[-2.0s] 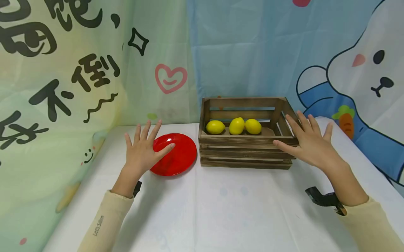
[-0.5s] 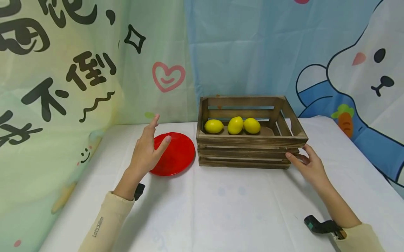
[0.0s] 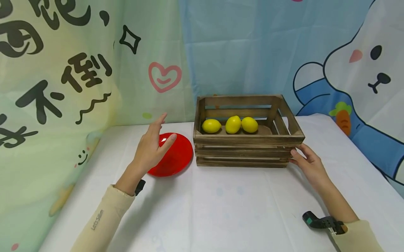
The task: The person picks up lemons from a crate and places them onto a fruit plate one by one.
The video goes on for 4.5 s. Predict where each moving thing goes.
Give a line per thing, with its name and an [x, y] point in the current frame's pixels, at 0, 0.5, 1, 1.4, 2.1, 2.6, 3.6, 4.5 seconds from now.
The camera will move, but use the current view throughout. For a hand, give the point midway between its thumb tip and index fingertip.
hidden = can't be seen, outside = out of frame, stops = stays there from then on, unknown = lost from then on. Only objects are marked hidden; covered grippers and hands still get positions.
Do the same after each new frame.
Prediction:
left hand: [181, 126] [190, 124] [202, 109] [212, 105] [224, 97] [235, 95] [261, 91] [274, 105]

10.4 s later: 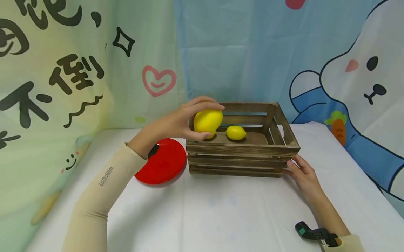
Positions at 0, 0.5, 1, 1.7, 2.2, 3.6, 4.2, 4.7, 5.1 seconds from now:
yellow lemon: [208, 120] [182, 127] [170, 134] [171, 150] [174, 155] stops
left hand: [223, 123] [197, 128] [185, 134] [185, 148] [187, 152] [185, 153] [177, 144] [182, 127] [200, 116]

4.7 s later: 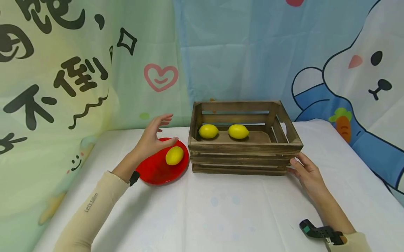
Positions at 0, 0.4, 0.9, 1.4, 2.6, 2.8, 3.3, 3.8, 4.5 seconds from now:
left hand: [184, 127] [201, 115] [222, 109] [243, 104] [268, 102] [269, 114] [261, 127] [256, 131] [251, 138]

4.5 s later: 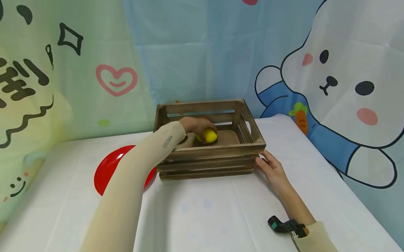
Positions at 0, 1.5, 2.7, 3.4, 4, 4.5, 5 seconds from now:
yellow lemon: [208, 136] [214, 127] [224, 100] [225, 89] [197, 102] [180, 111] [153, 123]
left hand: [219, 137] [226, 129] [237, 102] [238, 92] [211, 103] [194, 111] [167, 120]

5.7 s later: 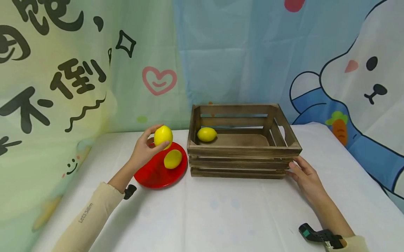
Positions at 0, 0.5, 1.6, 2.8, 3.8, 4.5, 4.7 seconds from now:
yellow lemon: [163, 137] [155, 146] [158, 151] stops
left hand: [175, 133] [169, 142] [168, 150] [162, 148] [185, 117] [214, 113] [220, 115]

